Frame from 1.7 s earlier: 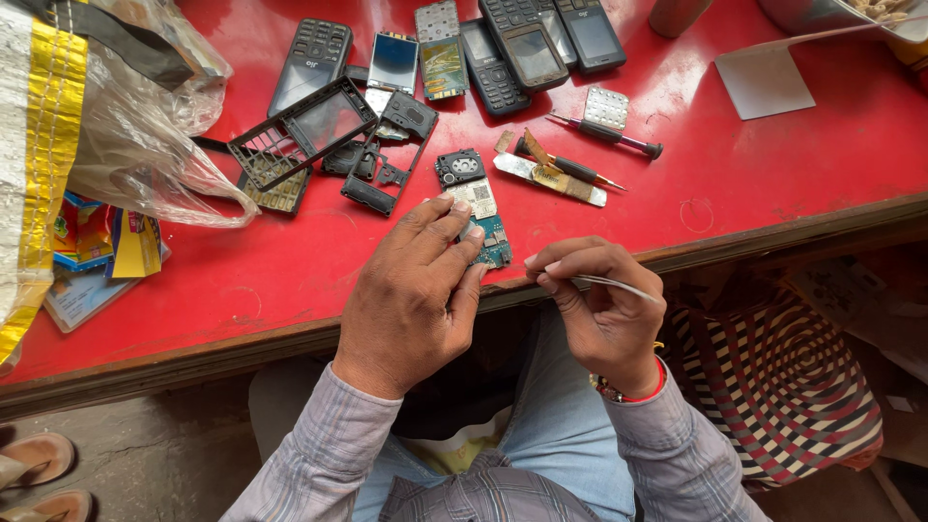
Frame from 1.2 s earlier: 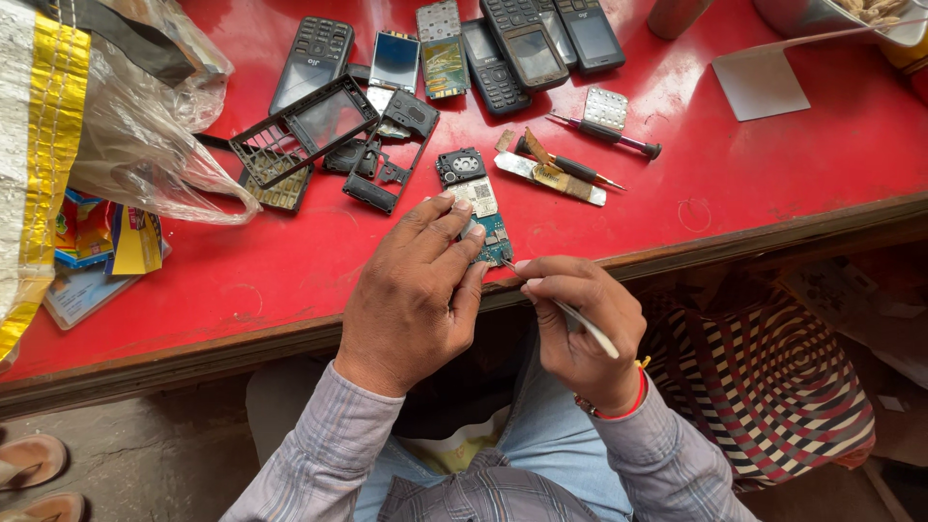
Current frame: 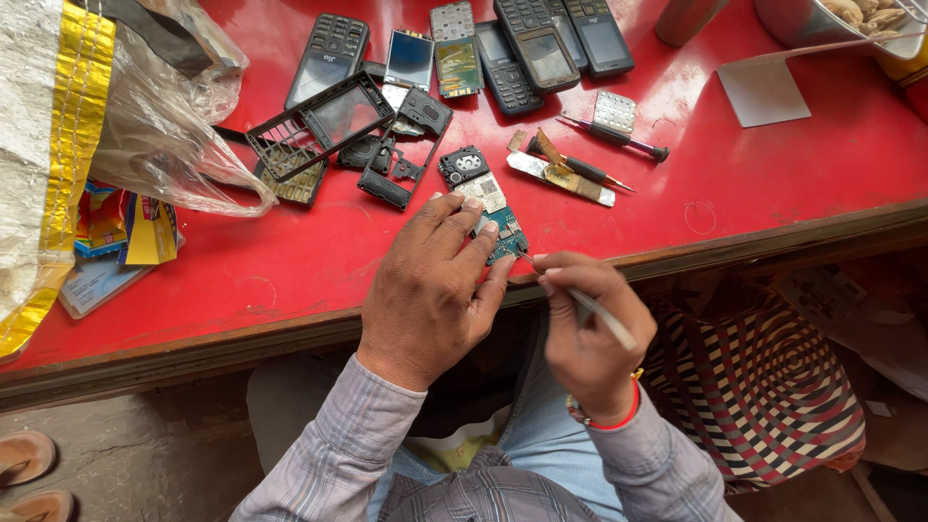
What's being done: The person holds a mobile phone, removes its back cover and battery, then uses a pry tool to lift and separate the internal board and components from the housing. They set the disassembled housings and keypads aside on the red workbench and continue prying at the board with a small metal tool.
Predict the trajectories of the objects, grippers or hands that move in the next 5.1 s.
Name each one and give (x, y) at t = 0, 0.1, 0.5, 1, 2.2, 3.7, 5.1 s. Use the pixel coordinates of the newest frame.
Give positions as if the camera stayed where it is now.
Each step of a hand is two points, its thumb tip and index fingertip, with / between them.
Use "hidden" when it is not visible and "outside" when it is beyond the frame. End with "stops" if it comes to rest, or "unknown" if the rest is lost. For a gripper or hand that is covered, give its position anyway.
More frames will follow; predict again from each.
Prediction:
metal tweezers: (583, 300) (604, 282) (581, 295) (574, 301) (583, 298) (586, 269) (570, 221)
left hand: (504, 263)/(491, 230) (505, 263)/(492, 230) (503, 263)/(491, 228) (504, 262)/(491, 230) (504, 262)/(493, 231) (504, 262)/(493, 229) (436, 246)/(447, 209)
right hand: (549, 273)/(558, 270) (561, 268)/(569, 261) (548, 272)/(560, 268) (547, 269)/(554, 269) (553, 275)/(561, 273) (549, 264)/(557, 253) (544, 240)/(553, 226)

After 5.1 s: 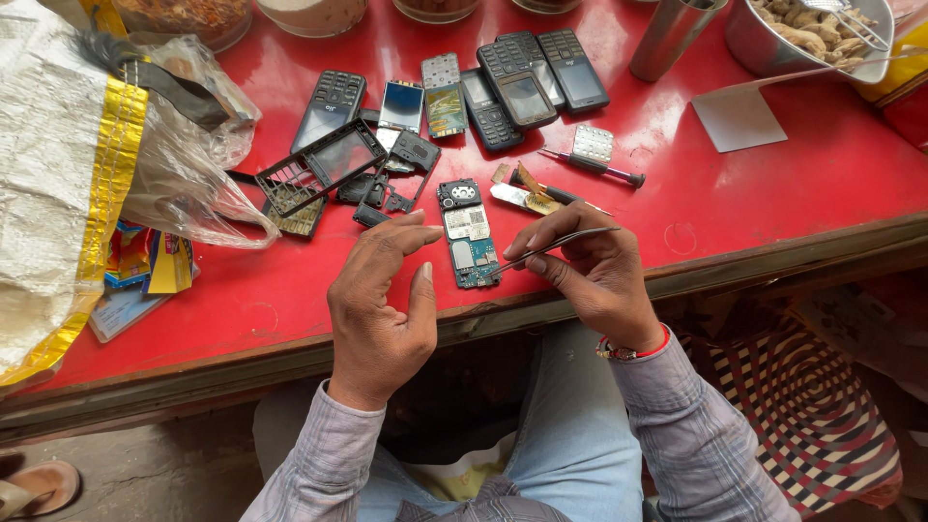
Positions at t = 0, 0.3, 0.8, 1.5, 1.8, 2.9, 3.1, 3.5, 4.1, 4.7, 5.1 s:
metal tweezers: (551, 244) (546, 245) (545, 241) (536, 248) (545, 241) (542, 234) (534, 235) (520, 239) (515, 237) (519, 205) (512, 207)
left hand: (424, 270)/(433, 235) (426, 252)/(432, 236) (419, 260)/(433, 229) (444, 274)/(447, 244) (443, 273)/(449, 248) (482, 291)/(468, 257) stops
right hand: (528, 262)/(535, 248) (530, 258)/(532, 247) (533, 253)/(535, 241) (535, 254)/(533, 244) (536, 250)/(534, 241) (538, 239)/(528, 229) (532, 240)/(520, 231) (521, 245)/(507, 230) (516, 243)/(502, 230) (512, 211)/(510, 196) (503, 214)/(526, 159)

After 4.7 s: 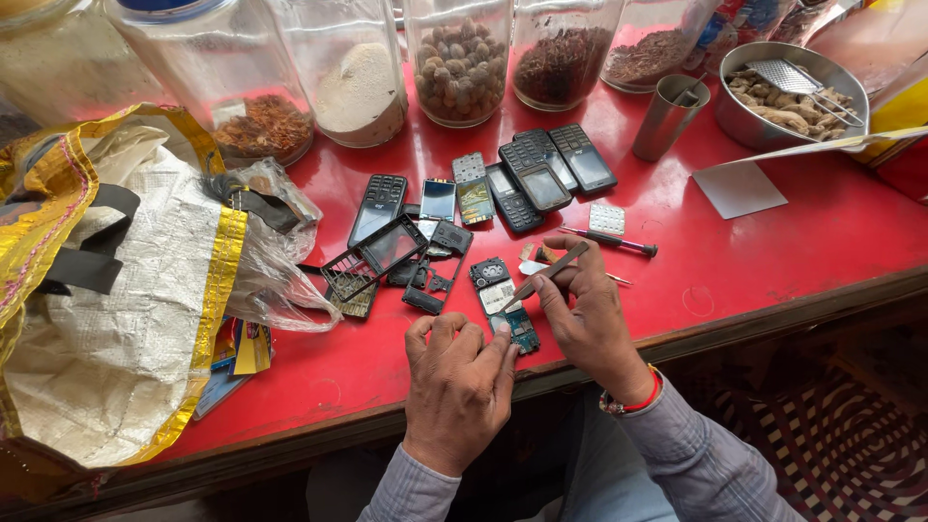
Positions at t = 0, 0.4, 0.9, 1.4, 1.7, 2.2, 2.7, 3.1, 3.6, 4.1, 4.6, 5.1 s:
metal tweezers: (545, 276) (539, 277) (539, 278) (537, 281) (543, 280) (535, 281) (536, 283) (538, 280) (544, 268) (544, 267) (517, 258) (509, 257)
left hand: (515, 350)/(504, 328) (516, 351)/(504, 329) (516, 351)/(506, 326) (517, 350)/(508, 327) (519, 352)/(505, 327) (524, 357)/(506, 328) (523, 356)/(504, 327) (525, 357)/(505, 326) (518, 360)/(515, 332) (528, 372)/(513, 334) (515, 385)/(512, 334) (514, 384)/(513, 335)
right hand: (540, 281)/(537, 268) (531, 284)/(549, 235) (531, 284)/(556, 226) (529, 286)/(550, 232) (531, 285)/(550, 237) (531, 283)/(548, 240) (534, 281)/(550, 256) (532, 281)/(547, 250) (537, 272)/(555, 231) (538, 269)/(553, 230) (512, 260)/(513, 220) (505, 265)/(504, 216)

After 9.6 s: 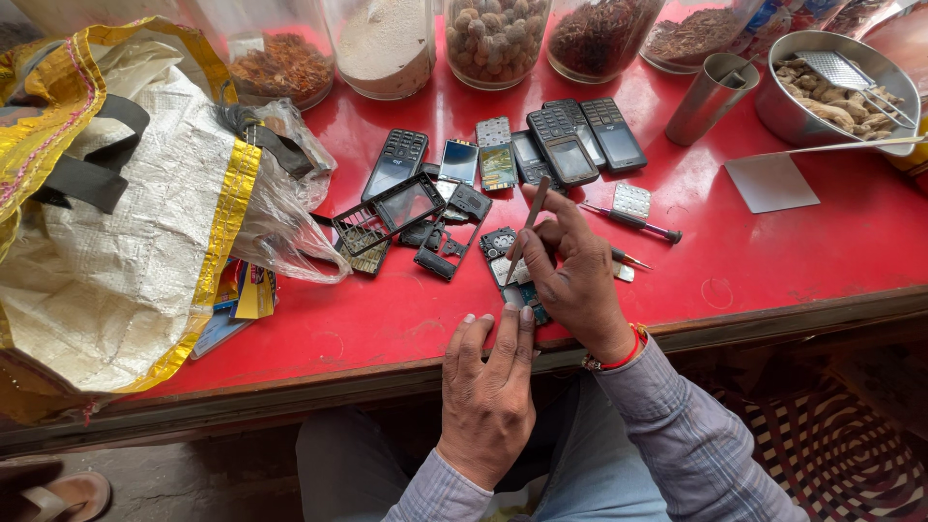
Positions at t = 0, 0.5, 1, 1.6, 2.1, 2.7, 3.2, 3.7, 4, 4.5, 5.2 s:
metal tweezers: (528, 229) (533, 236) (577, 390) (452, 388) (453, 325) (456, 330) (457, 337) (460, 343) (465, 337) (476, 346) (501, 376)
left hand: (517, 360)/(523, 312) (515, 360)/(522, 312) (514, 392)/(506, 349) (475, 363)/(469, 347) (482, 314)/(473, 303) (487, 319)/(477, 308) (488, 322)/(479, 313) (487, 326)/(480, 319) (491, 320)/(483, 314) (493, 330)/(489, 323) (511, 353)/(510, 339)
right hand: (521, 236)/(527, 190) (529, 242)/(535, 199) (566, 389)/(584, 373) (534, 361)/(535, 343) (526, 318)/(518, 303) stops

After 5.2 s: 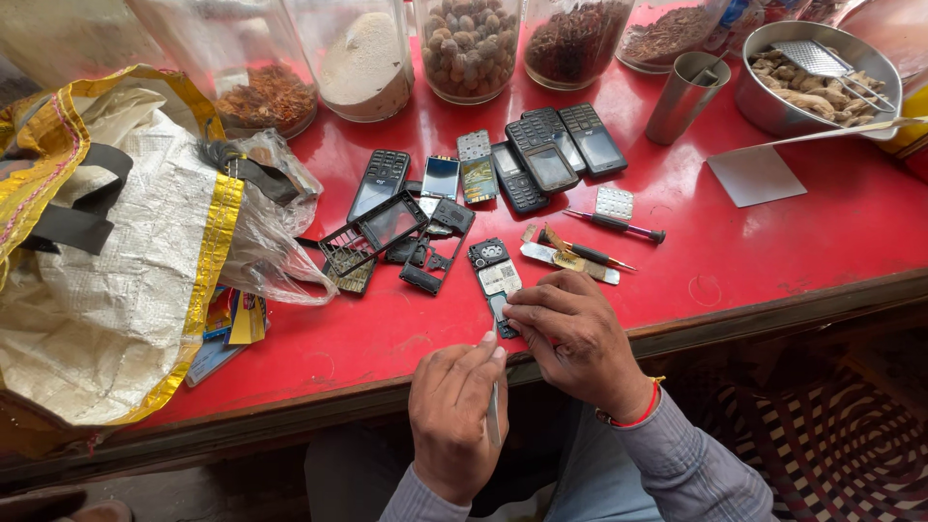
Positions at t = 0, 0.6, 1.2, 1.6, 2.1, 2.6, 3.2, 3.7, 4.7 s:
metal tweezers: (492, 386) (486, 367) (483, 365) (476, 351) (460, 338) (451, 312) (452, 313) (453, 316) (450, 332)
left hand: (501, 362)/(498, 349) (493, 344)/(491, 331) (491, 344)/(487, 335) (489, 333)/(484, 326) (478, 318)/(470, 317) (472, 298)/(460, 294) (470, 298)/(461, 294) (470, 300)/(461, 298) (470, 311)/(460, 312)
right hand: (514, 328)/(508, 313) (514, 327)/(507, 313) (516, 327)/(507, 313) (515, 327)/(507, 313) (513, 327)/(509, 313) (513, 326)/(509, 313) (513, 327)/(507, 311) (513, 327)/(509, 313) (514, 295)/(513, 270)

